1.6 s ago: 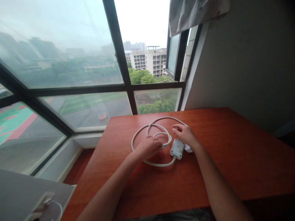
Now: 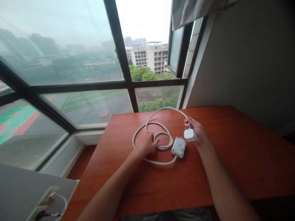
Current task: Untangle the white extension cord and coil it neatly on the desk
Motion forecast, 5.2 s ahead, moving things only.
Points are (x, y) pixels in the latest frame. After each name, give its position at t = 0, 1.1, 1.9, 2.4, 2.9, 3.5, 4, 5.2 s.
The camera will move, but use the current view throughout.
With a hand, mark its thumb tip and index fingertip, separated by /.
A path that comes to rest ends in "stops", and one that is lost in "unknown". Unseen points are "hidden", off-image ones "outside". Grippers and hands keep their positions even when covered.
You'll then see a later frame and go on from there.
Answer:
white extension cord: (164, 139) (166, 142) (166, 143) (167, 144) (166, 144) (164, 142) (160, 136) (163, 136)
left hand: (157, 139)/(153, 138) (159, 137)/(158, 136) (159, 134)/(159, 133) (160, 134)/(161, 132) (159, 132)/(160, 131) (149, 127)/(150, 128) (141, 125)/(143, 126) (141, 129)/(141, 126)
right hand: (187, 119)/(187, 119) (170, 126)/(167, 123) (168, 134)/(167, 120) (167, 138)/(162, 122) (167, 133)/(164, 123) (160, 142)/(156, 142) (181, 122)/(177, 122) (190, 125)/(188, 126)

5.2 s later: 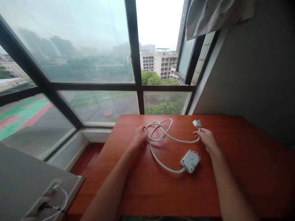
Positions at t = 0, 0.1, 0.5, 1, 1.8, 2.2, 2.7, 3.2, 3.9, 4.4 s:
left hand: (147, 130)/(147, 128) (148, 131)/(147, 128) (154, 131)/(154, 130) (154, 129)/(154, 127) (159, 130)/(160, 128) (155, 127)/(156, 126) (161, 130)/(162, 128) (154, 126)/(155, 123) (157, 128)/(158, 125) (157, 129)/(158, 125)
right hand: (197, 132)/(194, 132) (197, 133)/(195, 134) (198, 135)/(200, 137) (192, 129)/(192, 129) (174, 134)/(173, 135) (174, 137)/(170, 136) (174, 134)/(172, 134) (175, 142)/(170, 141) (175, 144)/(172, 146) (175, 138)/(169, 134)

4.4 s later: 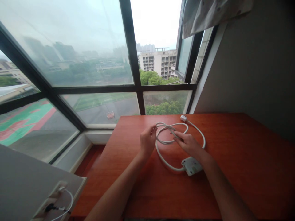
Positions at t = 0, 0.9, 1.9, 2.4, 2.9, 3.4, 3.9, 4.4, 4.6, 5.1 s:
white extension cord: (173, 142) (172, 141) (170, 142) (171, 141) (176, 143) (177, 144) (177, 143) (174, 134) (175, 129) (172, 129)
left hand: (157, 130)/(158, 126) (152, 128)/(152, 127) (135, 124)/(135, 121) (141, 124)/(142, 119) (158, 127)/(159, 116) (157, 127)/(156, 125) (200, 185)/(188, 157) (185, 166)/(180, 156) (167, 138)/(165, 129) (149, 124)/(144, 114)
right hand: (175, 138)/(170, 134) (188, 130)/(185, 127) (199, 139)/(194, 140) (196, 139)/(191, 136) (179, 143)/(177, 140) (185, 131)/(183, 127) (193, 126)/(190, 122) (199, 125)/(197, 121) (202, 127)/(203, 122) (197, 133)/(195, 130)

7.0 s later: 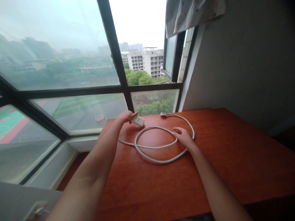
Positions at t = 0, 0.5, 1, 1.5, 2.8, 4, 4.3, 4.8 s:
white extension cord: (157, 136) (156, 137) (156, 138) (155, 139) (156, 138) (152, 143) (151, 139) (147, 139)
left hand: (139, 114)/(133, 122) (134, 118)/(133, 120) (141, 139)/(138, 137) (136, 140)/(136, 138) (134, 135)/(135, 135) (159, 124)/(161, 124) (145, 122)/(145, 126) (126, 125)/(124, 127)
right hand: (174, 133)/(172, 130) (173, 134)/(170, 129) (180, 130)/(180, 126) (191, 133)/(193, 130) (190, 125)/(191, 123) (162, 117)/(156, 117) (168, 118)/(165, 110) (165, 140)/(162, 134)

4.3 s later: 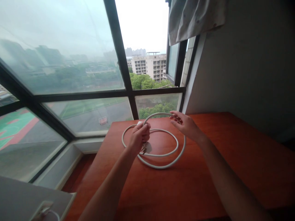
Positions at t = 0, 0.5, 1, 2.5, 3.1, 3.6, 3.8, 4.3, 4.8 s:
white extension cord: (155, 141) (151, 142) (151, 141) (152, 142) (151, 141) (150, 140) (149, 136) (148, 136) (153, 142)
left hand: (150, 125)/(149, 128) (131, 128)/(129, 129) (135, 129)/(134, 132) (155, 143)/(153, 146) (164, 142)/(165, 147) unknown
right hand: (171, 121)/(169, 113) (168, 143)/(166, 138) (170, 133)/(168, 131) (171, 131)/(165, 135) (167, 137)/(163, 135) (166, 137)/(162, 135) (173, 132)/(172, 130) (173, 139)/(171, 139) unknown

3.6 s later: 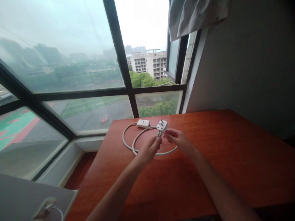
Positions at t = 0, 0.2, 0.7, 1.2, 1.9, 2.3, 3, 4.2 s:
right hand: (166, 135)/(163, 132) (174, 130)/(172, 128) (173, 137)/(171, 137) unknown

